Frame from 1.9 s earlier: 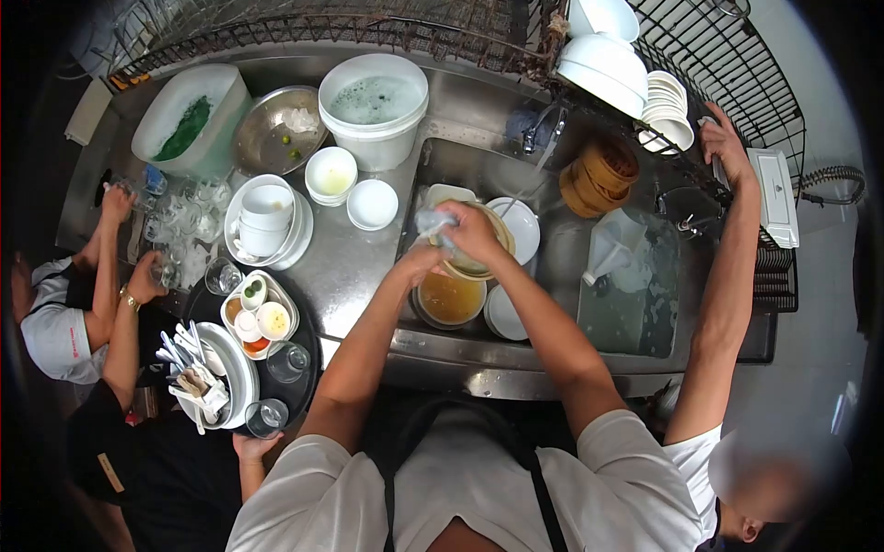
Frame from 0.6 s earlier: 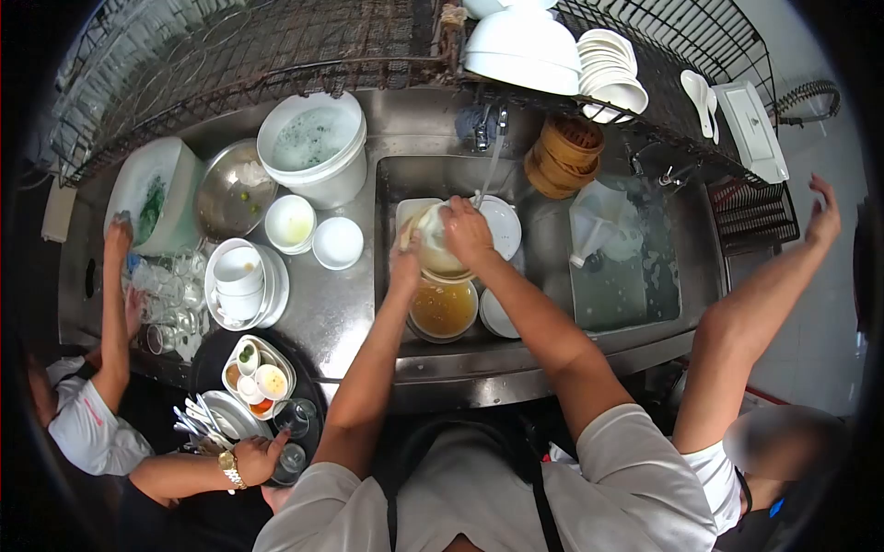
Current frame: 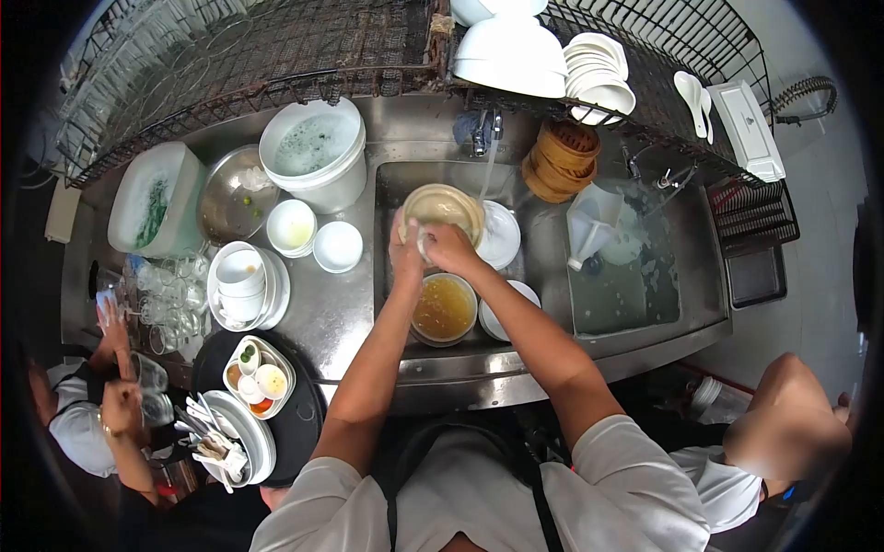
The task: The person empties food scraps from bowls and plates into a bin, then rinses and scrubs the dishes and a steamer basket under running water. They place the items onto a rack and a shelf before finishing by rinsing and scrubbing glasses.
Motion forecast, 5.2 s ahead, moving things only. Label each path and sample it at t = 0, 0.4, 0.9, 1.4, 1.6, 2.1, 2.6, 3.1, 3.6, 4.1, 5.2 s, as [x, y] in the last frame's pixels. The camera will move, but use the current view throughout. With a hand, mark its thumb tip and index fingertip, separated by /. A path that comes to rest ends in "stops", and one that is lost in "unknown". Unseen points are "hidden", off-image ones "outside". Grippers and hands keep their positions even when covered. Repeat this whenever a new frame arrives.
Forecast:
tan clay pot: [442, 218] [450, 235] [459, 235] [460, 245] [418, 247] [459, 232] [537, 218] [642, 269] [603, 271] [598, 261] [617, 247]
blue scrubbing sponge: [423, 243] [486, 210] [478, 211] [471, 211] [453, 203] [320, 147] stops
left hand: [411, 221]/[406, 209] [428, 254]/[428, 242] [442, 238]/[437, 226] [447, 245]/[444, 235] [406, 260]/[401, 254] [440, 257]/[424, 251] [494, 212]/[492, 206] [492, 157]/[497, 161] [489, 180]/[498, 181] [567, 257]/[571, 265] [575, 253]/[567, 252]
right hand: [425, 243]/[426, 239] [488, 219]/[488, 196] [467, 239]/[451, 230] [477, 205]/[461, 201] [456, 198]/[453, 187] [471, 228]/[480, 218] [545, 237]/[550, 213] [644, 290]/[654, 283] [600, 288]/[599, 286] [614, 278]/[617, 264] [624, 252]/[625, 245]

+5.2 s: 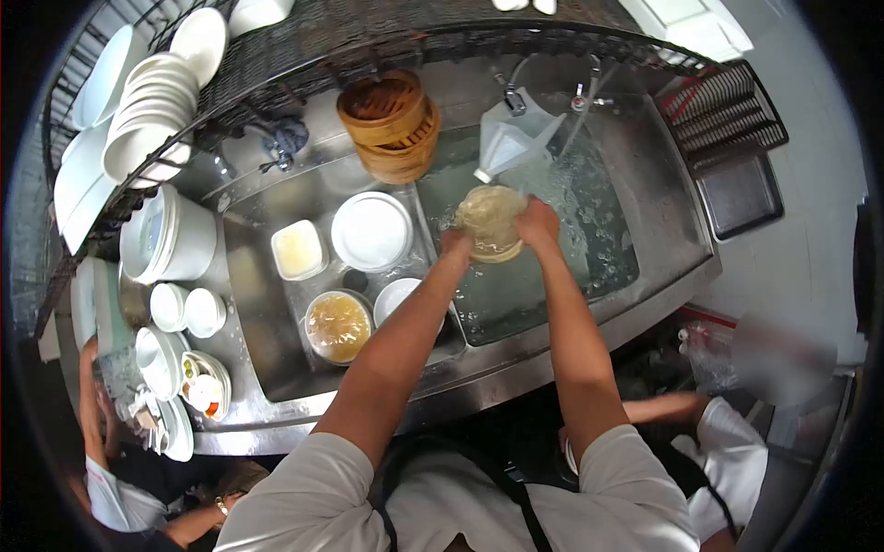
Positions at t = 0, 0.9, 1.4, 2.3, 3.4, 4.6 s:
tan clay pot: [492, 222] [607, 194] [662, 228] [668, 235] stops
stack of small white sauce dishes: [207, 386] [207, 386] [207, 386] [207, 386] [194, 394] [191, 414]
left hand: [467, 229]/[461, 228] [378, 267]/[377, 239] [238, 403]/[232, 395] [189, 413]/[175, 405] [175, 403]/[171, 399] [161, 422]/[178, 411]
right hand: [521, 218]/[523, 206] [607, 218]/[607, 212] [633, 186]/[628, 184] [181, 368]/[190, 361] [180, 373]/[181, 366] [199, 417]/[180, 397]

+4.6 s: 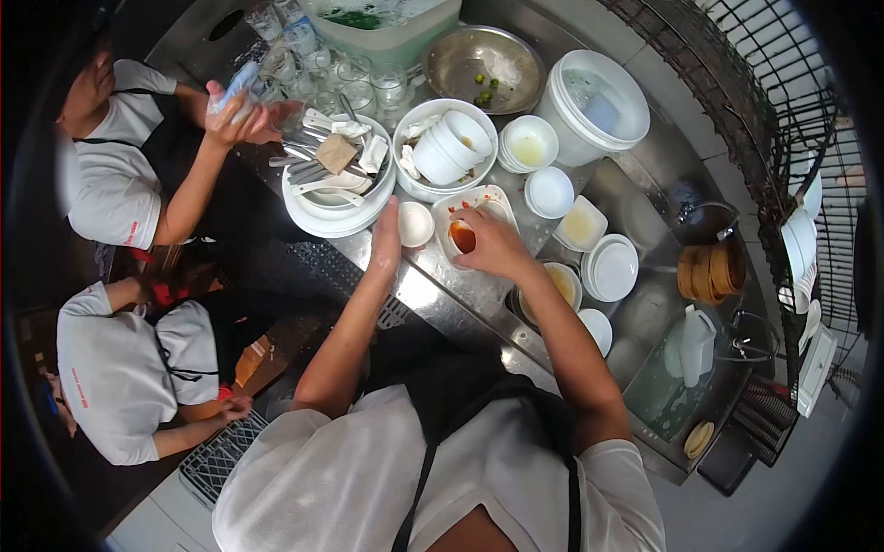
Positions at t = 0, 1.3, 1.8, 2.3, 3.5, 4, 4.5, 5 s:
stack of small white sauce dishes: [413, 224] [444, 231] [533, 225] [619, 245] [637, 258] [624, 260] [628, 261] [628, 251]
small dish of red sauce: [463, 237] [444, 231] hidden hidden [642, 257] hidden hidden hidden
left hand: [391, 195]/[411, 207] [422, 198]/[452, 214] [534, 192]/[551, 211] [623, 232]/[630, 240] [646, 244]/[651, 250] [634, 247]/[639, 255] [634, 245]/[643, 256] [637, 238]/[642, 244]
right hand: [462, 256]/[459, 214] [535, 148]/[559, 125] [606, 213]/[628, 186] [653, 247]/[646, 240] [678, 258]/[669, 249] [662, 248]/[650, 241] [672, 255]/[665, 246] [666, 246]/[657, 243]

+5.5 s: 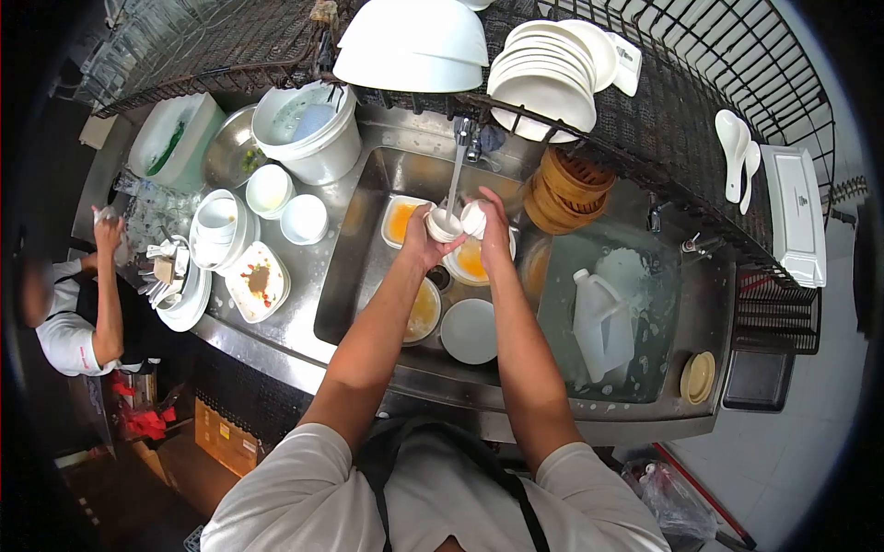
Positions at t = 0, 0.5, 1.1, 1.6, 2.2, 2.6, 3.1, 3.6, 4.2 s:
stack of small white sauce dishes: [453, 222] [439, 225] [476, 225] [455, 231] [468, 216] [464, 230] [317, 149] [250, 143] hidden
square white dish with food scraps: [257, 282] [257, 282] [257, 282] [257, 282] [257, 282] [257, 282] [257, 282] [266, 294] [409, 255]
left hand: [436, 202]/[454, 207] [422, 205]/[440, 211] [456, 203]/[478, 214] [441, 208]/[459, 215] [453, 188]/[468, 203] [458, 198]/[460, 209] [235, 290]/[218, 284] [251, 308]/[247, 296] [387, 250]/[386, 242]
right hand: [480, 203]/[477, 192] [454, 202]/[456, 200] [489, 203]/[494, 203] [468, 209]/[470, 209] [459, 211]/[467, 199] [469, 216]/[466, 205] [302, 155]/[318, 129] [277, 184]/[293, 170] [445, 254]/[454, 255]

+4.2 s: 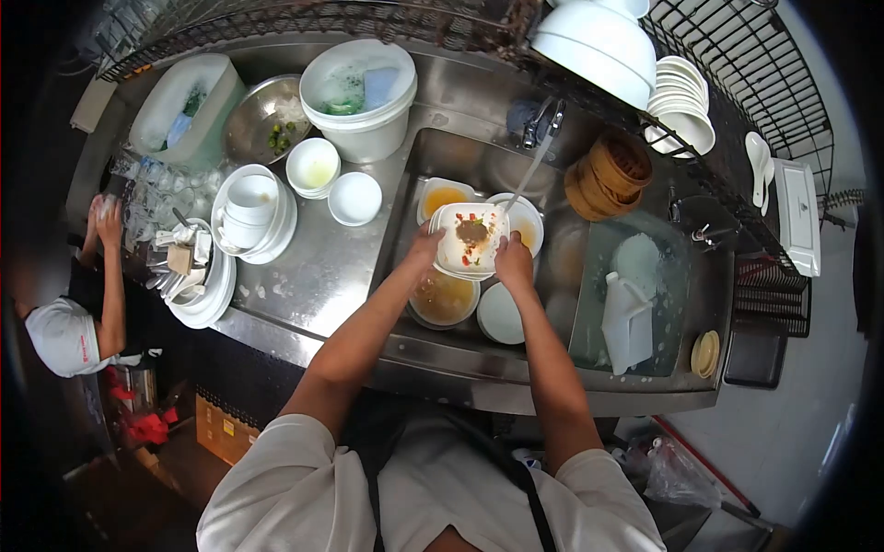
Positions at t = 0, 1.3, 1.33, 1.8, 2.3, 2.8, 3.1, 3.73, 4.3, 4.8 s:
square white dish with food scraps: [470, 237] [462, 206] [461, 205] [450, 201] hidden hidden hidden hidden hidden hidden
square white dish: [467, 266] [431, 265] [431, 265] [470, 219] [452, 201] stops
stack of small white bowls: [314, 167] [314, 167] [314, 167] [314, 167] [314, 167] [314, 167] [314, 167] [328, 176] [398, 206] [504, 208]
small white bowl: [355, 199] [355, 199] [355, 199] [355, 199] [355, 199] [353, 197] [355, 221] [324, 238] [301, 253] [301, 253]
left hand: [444, 232]/[438, 224] [407, 262]/[397, 256] [405, 261]/[396, 257] [426, 240]/[415, 236] [239, 233]/[218, 237] [232, 211]/[225, 199] [222, 208]/[226, 191] [311, 258]/[304, 251] [391, 207]/[372, 189] [480, 192]/[509, 193]
right hand: [501, 237]/[507, 238] [470, 216]/[469, 218] [466, 216]/[465, 216] [478, 229]/[476, 229] [335, 202]/[337, 190] [352, 200]/[367, 179] [359, 220]/[375, 209] [336, 173]/[342, 168] [409, 212]/[409, 205] [527, 212]/[530, 184]

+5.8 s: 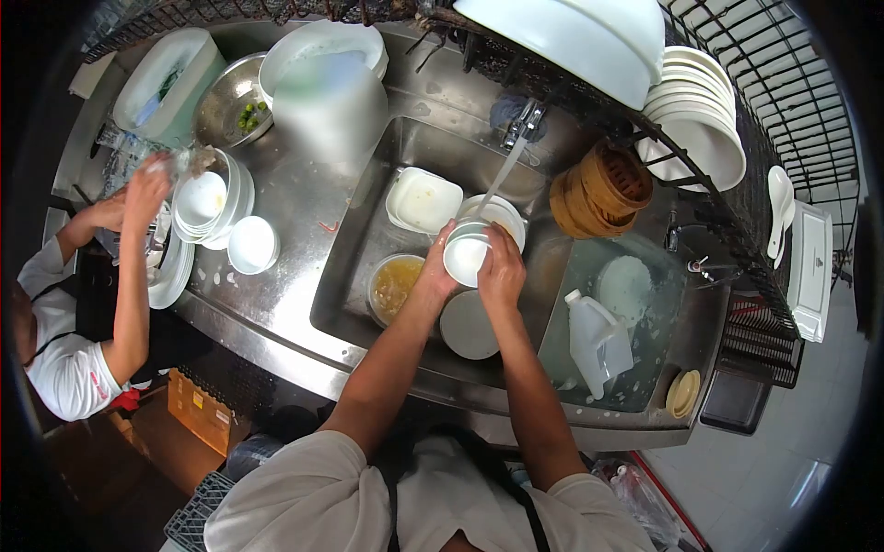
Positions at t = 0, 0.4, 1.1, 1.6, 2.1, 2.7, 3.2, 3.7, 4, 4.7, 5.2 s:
stack of small white bowls: [470, 253] [468, 256] [471, 259] [469, 259] [347, 208] [281, 161] stops
small white bowl: [253, 244] [253, 244] [253, 244] [253, 244] [253, 244] [284, 239] [462, 231] [472, 230] [435, 225] [293, 145] [295, 146]
left hand: [451, 220]/[477, 223] [452, 223]/[480, 226] [445, 222]/[472, 221] [449, 227]/[452, 215] [266, 234]/[250, 227] [262, 250]/[265, 243] [439, 211]/[468, 207] [455, 209]/[448, 197] [411, 209]/[405, 206] [184, 207]/[183, 202] [171, 200]/[175, 188]
right hand: [493, 248]/[490, 231] [494, 257]/[490, 239] [497, 269]/[498, 246] [489, 250]/[494, 232] [359, 199]/[359, 193] [297, 202]/[315, 186] [472, 233]/[469, 210] [490, 231]/[489, 218] [446, 219]/[439, 216] [284, 142]/[300, 151] [254, 213]/[258, 208]

